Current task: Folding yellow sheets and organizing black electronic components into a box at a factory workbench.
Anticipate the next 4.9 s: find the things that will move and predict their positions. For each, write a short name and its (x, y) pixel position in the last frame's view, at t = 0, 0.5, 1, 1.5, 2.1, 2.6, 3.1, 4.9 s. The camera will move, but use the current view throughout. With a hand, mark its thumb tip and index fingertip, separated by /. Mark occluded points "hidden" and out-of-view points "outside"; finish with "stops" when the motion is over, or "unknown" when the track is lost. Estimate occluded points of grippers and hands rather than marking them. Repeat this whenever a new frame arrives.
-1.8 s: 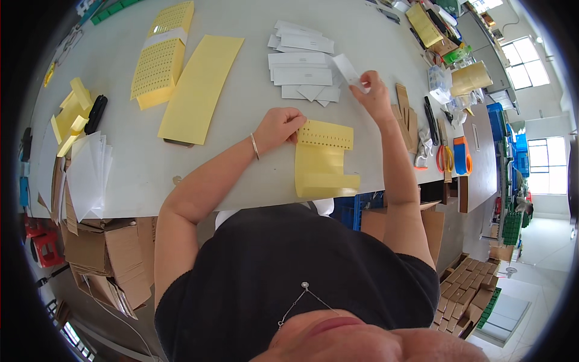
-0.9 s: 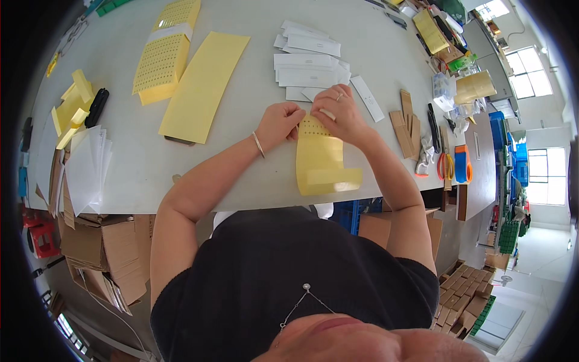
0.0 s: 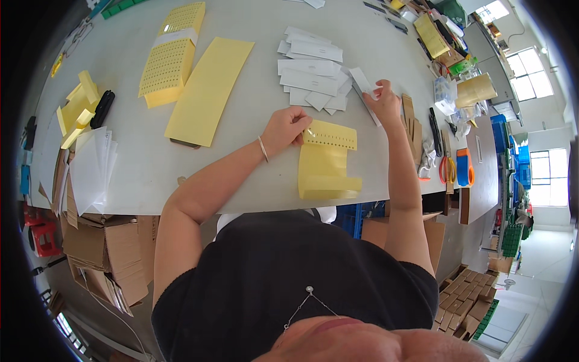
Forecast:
yellow sticker sheet with curled end: (324, 160) (323, 159) (322, 159) (321, 163) (319, 160) (312, 150) (312, 149) (306, 171)
white paper sleeve: (309, 82) (309, 82) (309, 82) (303, 88) (362, 87) (367, 95) stops
left hand: (309, 119)/(306, 126) (303, 111)/(303, 121) (304, 114)/(302, 124) (306, 118)/(302, 126) (305, 116)/(301, 123) (289, 110)/(287, 117) (290, 111)/(287, 112) (307, 132)/(302, 133)
right hand: (362, 96)/(373, 83) (312, 121)/(313, 116) (314, 82)/(315, 83) (307, 97)/(305, 79) (362, 99)/(371, 92) (321, 136)/(320, 113) (318, 134)/(317, 110) (321, 121)/(318, 118)

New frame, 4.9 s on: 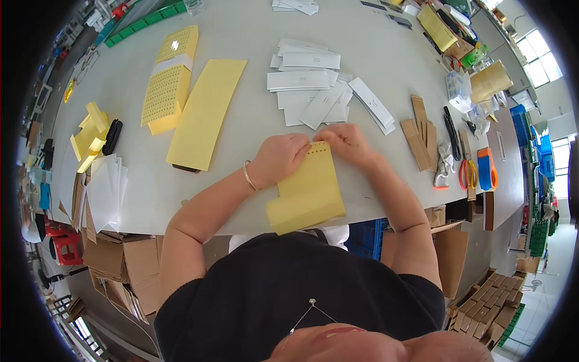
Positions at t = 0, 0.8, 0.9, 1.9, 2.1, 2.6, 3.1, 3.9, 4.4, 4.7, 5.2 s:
yellow sticker sheet with curled end: (309, 188) (305, 192) (304, 192) (302, 190) (301, 191) (300, 192) (308, 186) (301, 194) (296, 203) (309, 180) (309, 181)
white paper sleeve: (322, 106) (322, 106) (322, 106) (304, 120) (305, 122) (368, 95) (375, 105) (375, 105) (375, 105) hidden hidden
white paper sleeve: hidden (274, 121) (274, 121) (274, 121) (274, 121) (274, 121) (274, 121) (274, 121) (293, 133) (360, 91) (365, 99)
left hand: (307, 148)/(303, 148) (303, 136)/(301, 139) (303, 137)/(300, 139) (307, 144)/(302, 145) (305, 147)/(301, 149) (310, 147)/(308, 146) (304, 133)/(300, 135) (309, 147)/(302, 149) (310, 160)/(304, 161) (298, 131)/(294, 133) (298, 127)/(294, 129)
right hand: (322, 134)/(319, 131) (321, 136)/(319, 130) (321, 137)/(319, 131) (316, 126)/(308, 105) (322, 127)/(316, 108) (365, 104)/(376, 94) (316, 133)/(314, 127) (310, 118)/(311, 115) (315, 135)/(316, 118) (358, 104)/(364, 93) (311, 121)/(313, 121)

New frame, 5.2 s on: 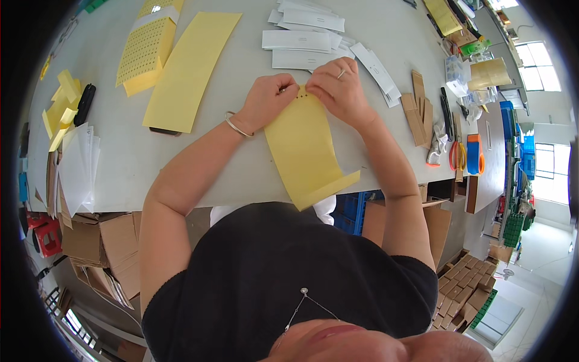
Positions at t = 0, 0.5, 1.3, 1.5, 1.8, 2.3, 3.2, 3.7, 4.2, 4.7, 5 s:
yellow sticker sheet with curled end: (304, 148) (306, 146) (305, 152) (303, 152) (311, 140) (316, 140) (313, 147) (308, 152) stops
white paper sleeve: (296, 40) (291, 38) (377, 69) (377, 69) (377, 69) (377, 69) hidden hidden hidden hidden hidden
white paper sleeve: hidden hidden (297, 45) (297, 45) (297, 45) (297, 42) (380, 71) (380, 71) hidden hidden hidden
white paper sleeve: (300, 60) (300, 60) (300, 60) (300, 60) (300, 60) (300, 60) (300, 60) (303, 65) (372, 63) (391, 76) (391, 76)
right hand: (312, 84)/(314, 83) (301, 39)/(301, 28) (319, 93)/(318, 87) (314, 95)/(314, 93) (310, 48)/(310, 47) (307, 54)/(310, 35) (314, 90)/(315, 88) (311, 77)/(309, 54) (371, 79)/(385, 66) (337, 92)/(337, 81) (315, 102)/(312, 97)

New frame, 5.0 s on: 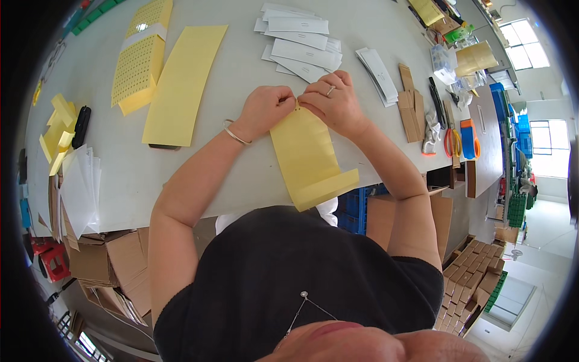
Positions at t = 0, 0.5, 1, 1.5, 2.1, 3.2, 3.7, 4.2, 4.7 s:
yellow sticker sheet with curled end: (305, 155) (308, 152) (298, 158) (302, 156) (305, 152) (307, 150) (313, 135) (311, 147) (307, 141)
white paper sleeve: (301, 70) (301, 70) (299, 83) (357, 90) (383, 76) (383, 76) (383, 76) hidden hidden
white paper sleeve: (303, 53) (297, 52) (293, 50) (293, 50) (293, 50) (296, 58) (364, 63) hidden hidden
right hand: (307, 105)/(304, 100) (305, 67)/(311, 63) (318, 100)/(321, 88) (378, 106)/(379, 94) (308, 104)/(308, 98) (308, 71)/(307, 50) (314, 92)/(311, 84) (325, 73)/(325, 71) (317, 68)/(309, 51)

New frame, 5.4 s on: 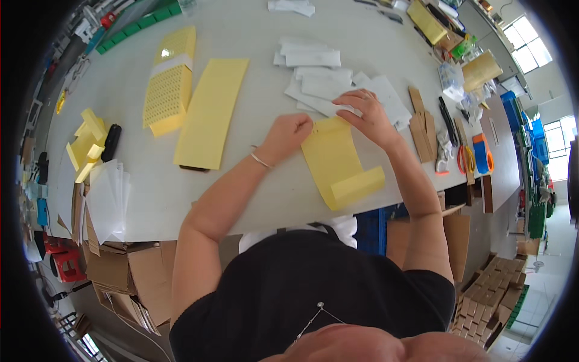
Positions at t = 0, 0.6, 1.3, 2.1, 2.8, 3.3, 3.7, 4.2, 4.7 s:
yellow sticker sheet with curled end: (334, 162) (334, 171) (339, 168) (331, 151) (329, 150) (336, 142) (331, 147) (337, 173) (329, 181)
left hand: (310, 125)/(307, 128) (312, 128)/(309, 131) (322, 131)/(316, 133) (324, 130)/(319, 131) (324, 131)/(321, 129) (324, 125)/(322, 124) (320, 120)/(316, 122) (322, 125)/(317, 125) (320, 136)/(315, 137)
right hand: (344, 114)/(341, 102) (327, 122)/(328, 119) (340, 107)/(343, 76) (338, 102)/(338, 73) (326, 109)/(326, 80) (349, 116)/(347, 111) (339, 116)/(335, 109) (335, 123)/(336, 120) (328, 101)/(329, 100)

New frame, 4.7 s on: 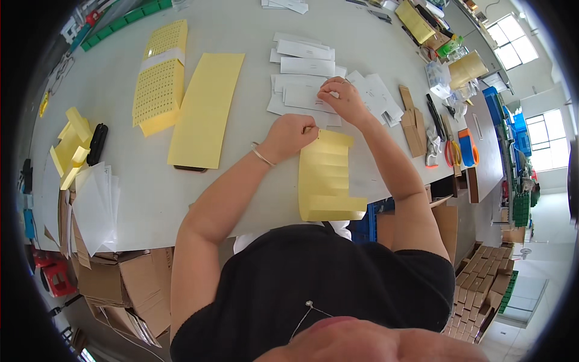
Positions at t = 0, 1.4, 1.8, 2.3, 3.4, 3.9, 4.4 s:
yellow sticker sheet with curled end: (325, 175) (332, 169) (329, 167) stops
white paper sleeve: (309, 98) (309, 98) (309, 98) (309, 98) (375, 92) (364, 93) (364, 93)
left hand: (315, 130)/(309, 132) (309, 124)/(306, 126) (310, 125)/(306, 127) (308, 122)/(305, 125) (315, 130)/(309, 132) (310, 121)/(307, 123) (305, 118)/(302, 124)
right hand: (321, 95)/(321, 94) (323, 126)/(324, 124) (317, 97)/(315, 95) (321, 122)/(322, 118) (362, 103)/(364, 88) (321, 126)/(320, 122) (318, 124)/(317, 120)

